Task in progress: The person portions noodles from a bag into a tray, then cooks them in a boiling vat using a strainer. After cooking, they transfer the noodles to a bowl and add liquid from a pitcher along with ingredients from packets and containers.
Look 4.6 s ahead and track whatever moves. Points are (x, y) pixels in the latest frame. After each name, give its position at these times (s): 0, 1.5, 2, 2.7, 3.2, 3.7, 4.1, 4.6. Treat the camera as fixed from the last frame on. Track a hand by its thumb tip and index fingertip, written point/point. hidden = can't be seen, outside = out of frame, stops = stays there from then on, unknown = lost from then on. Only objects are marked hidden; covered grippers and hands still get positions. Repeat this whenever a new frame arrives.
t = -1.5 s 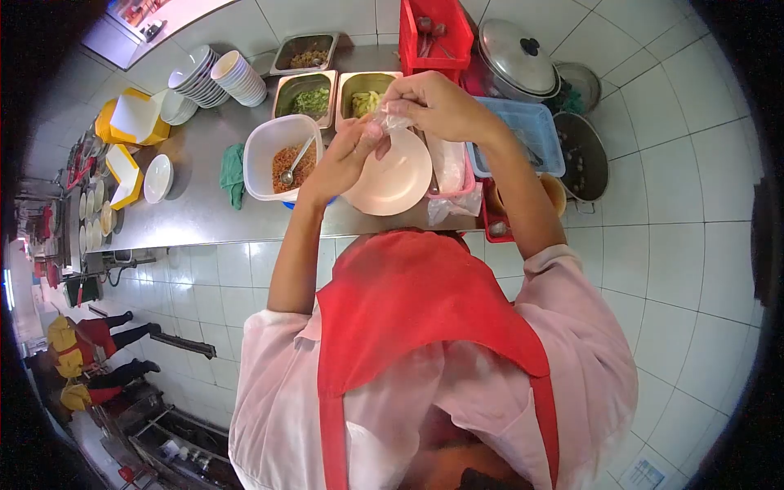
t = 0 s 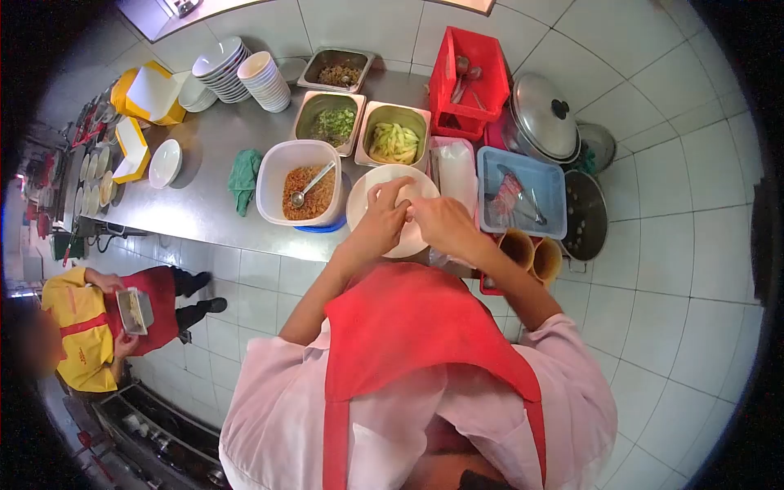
small clear plastic condiment packet: (405, 205) (413, 208) (415, 203) (409, 203) (405, 202) (399, 206) (414, 209) (427, 205)
left hand: (405, 217)/(410, 212) (414, 219)/(417, 206) (408, 210)/(407, 200) (406, 212)/(406, 204) (406, 203)/(403, 200) (404, 207)/(405, 202) (415, 211)/(413, 205) (422, 209)/(426, 202)
right hand: (411, 215)/(416, 213) (420, 219)/(420, 210) (416, 211)/(415, 207) (415, 208)/(413, 205) (415, 201)/(413, 197) (415, 204)/(415, 202) (416, 198)/(418, 199) (436, 196)/(436, 196)

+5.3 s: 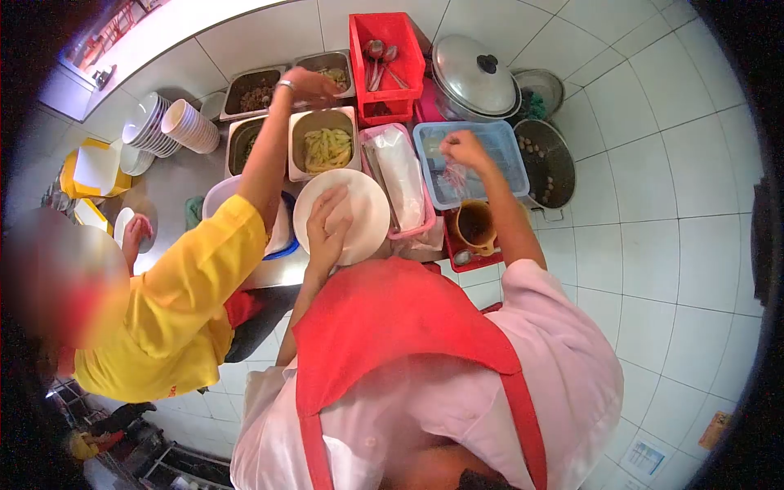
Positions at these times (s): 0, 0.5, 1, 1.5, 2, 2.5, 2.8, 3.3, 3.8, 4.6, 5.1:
small clear plastic condiment packet: (452, 168) (437, 156) (437, 156) (437, 156) (437, 156) (437, 156) (437, 156) (437, 156) (437, 156) hidden hidden
clear plastic sauce bag: hidden hidden (401, 181) (380, 190) (376, 222) (364, 208) (356, 206) (372, 205) (356, 207) (340, 196) (346, 210)
orange plastic pitcher: (510, 223) (510, 223) (510, 223) (510, 223) (510, 223) (510, 223) (510, 223) (510, 223) (513, 222) (433, 180) (376, 198)
left hand: (350, 219)/(347, 193) (363, 217)/(366, 198) (376, 208)/(375, 208) (338, 197)/(344, 205) (373, 207)/(367, 211) (336, 196)/(349, 201) (338, 190)/(345, 196) (369, 201)/(368, 189) (369, 186)/(366, 184) (338, 181)/(336, 175) (341, 193)/(345, 191)
right hand: (445, 144)/(446, 146) (486, 160)/(491, 158) (419, 178)/(429, 184) (424, 170)/(432, 182) (364, 195)/(372, 213) (375, 196)/(377, 185) (361, 211)/(357, 179) (374, 196)/(392, 169) (510, 248)/(521, 240) (473, 183)/(472, 179) (408, 187)/(413, 182)

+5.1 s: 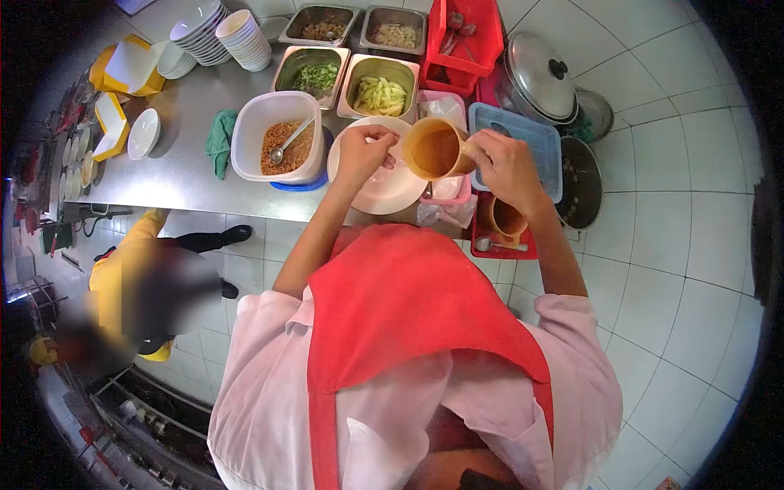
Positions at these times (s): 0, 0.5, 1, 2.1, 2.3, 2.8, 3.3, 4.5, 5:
clear plastic sauce bag: (392, 157) (393, 155) (387, 160) (383, 149) (381, 150) (379, 157) (379, 158) (383, 147) (377, 150)
orange plastic pitcher: (436, 148) (439, 138) (429, 135) (409, 130) (407, 129) (413, 131) (413, 136) (544, 215) (542, 218)
left hand: (393, 137)/(396, 138) (396, 133)/(399, 132) (388, 134)/(389, 131) (378, 133)/(378, 129) (377, 131)/(377, 127) (370, 129)/(375, 128) (372, 134)/(373, 130) (377, 129)/(374, 123) (365, 136)/(364, 124)
right hand: (469, 148)/(474, 146) (471, 136)/(478, 134) (464, 130)/(472, 129) (447, 125)/(449, 120) (444, 126)/(449, 120) (452, 135)/(448, 123) (450, 128)/(451, 122) (548, 222)/(556, 219) (392, 139)/(397, 141)

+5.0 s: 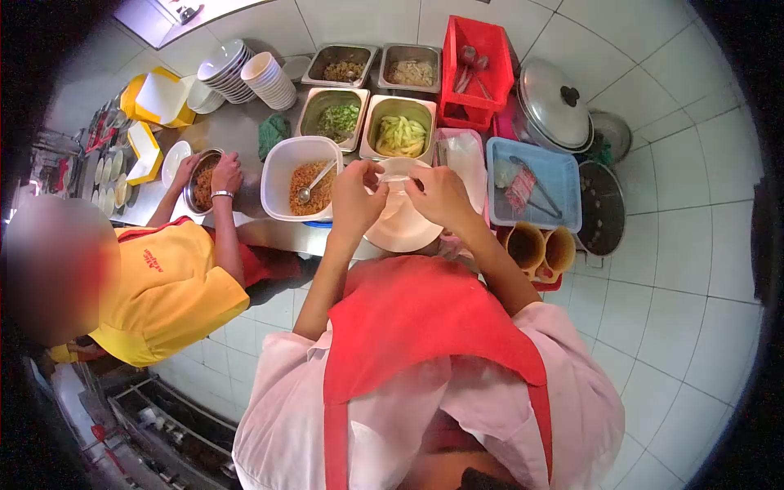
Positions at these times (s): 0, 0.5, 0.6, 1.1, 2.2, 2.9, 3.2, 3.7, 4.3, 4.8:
clear plastic sauce bag: (394, 194) (385, 199) (381, 194) (389, 174) (408, 179) (392, 204) (401, 195) (396, 200) (406, 195) (386, 192)
left hand: (383, 180)/(381, 168) (387, 174)/(379, 172) (381, 181)/(373, 152) (399, 170)/(396, 179) (404, 194)/(401, 194) (396, 193)/(391, 165) (398, 200)/(403, 169) (401, 203)/(401, 191) (406, 202)/(412, 186) (394, 200)/(394, 193)
right hand: (407, 183)/(413, 184) (382, 195)/(380, 164) (379, 182)/(377, 167) (376, 156)/(395, 149) (422, 156)/(426, 146) (401, 211)/(407, 213) (406, 189)/(407, 192) (406, 203)/(396, 197) (407, 203)/(402, 196) (393, 194)/(389, 192)

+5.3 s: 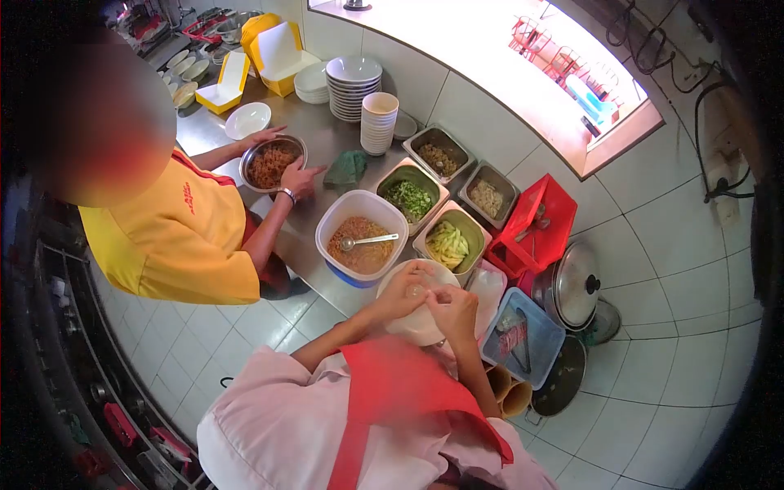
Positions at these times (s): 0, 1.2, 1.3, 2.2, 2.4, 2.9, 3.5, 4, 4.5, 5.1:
clear plastic sauce bag: (423, 294) (426, 292) (427, 292) (420, 287) (420, 289) (428, 294) (430, 294) (426, 299) (426, 304) (432, 320)
left hand: (429, 296)/(428, 291) (425, 289)/(428, 285) (424, 288)/(428, 285) (425, 290)/(425, 287) (429, 293)/(426, 286) (431, 297)/(430, 290) (431, 296)/(430, 292) (434, 301)/(427, 297) (431, 307)/(431, 300) (434, 307)/(436, 306)
right hand: (432, 293)/(434, 293) (431, 290)/(429, 284) (432, 289)/(431, 282) (431, 290)/(434, 287) (432, 291)/(434, 288) (437, 292)/(436, 293) (439, 295)/(440, 289) (438, 297)/(438, 304) (436, 304)/(437, 315) (506, 330)/(506, 324)

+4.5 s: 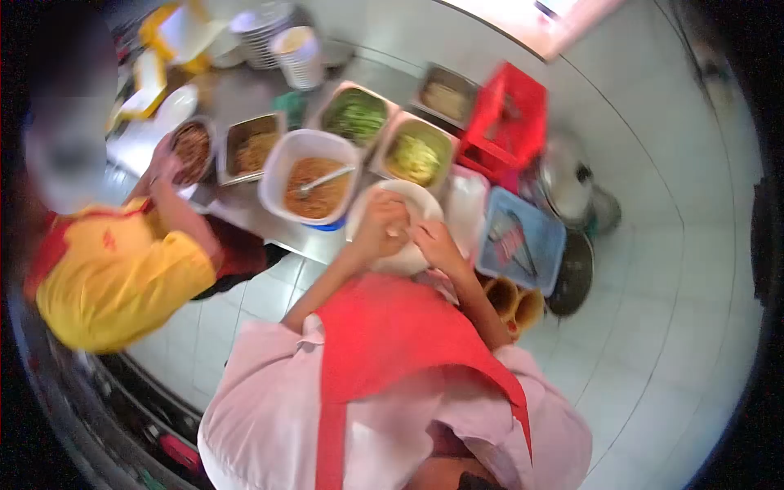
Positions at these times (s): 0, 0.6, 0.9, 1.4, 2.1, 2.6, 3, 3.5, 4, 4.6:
small clear plastic condiment packet: (501, 227) (497, 233) (503, 233) (457, 260) (407, 224) (393, 218) (396, 263) (272, 357) (164, 401) (93, 330)
clear plastic sauce bag: (401, 232) (406, 251) (405, 283) (456, 292) (406, 258) (388, 256) (391, 299) (292, 379) (179, 415) (100, 342)
translucent white carrier bag: (466, 211) (466, 211) (466, 211) (466, 211) (460, 208) (486, 202) (481, 197) (367, 303) (190, 366) (150, 317)
left hand: (406, 233)/(404, 226) (404, 236)/(406, 234) (408, 275)/(407, 272) (455, 277)/(456, 270) (408, 229)/(404, 223) (386, 227)/(385, 221) (387, 277)/(382, 272) (275, 368)/(272, 366) (169, 406)/(167, 407) (95, 336)/(95, 336)
right hand: (412, 229)/(416, 240) (499, 238)/(498, 231) (512, 220)/(515, 220) (458, 259)/(464, 250) (447, 232)/(449, 227) (512, 191)/(513, 182) (533, 184)/(509, 173) (350, 279)/(337, 270) (173, 339)/(178, 352) (146, 311)/(143, 306)

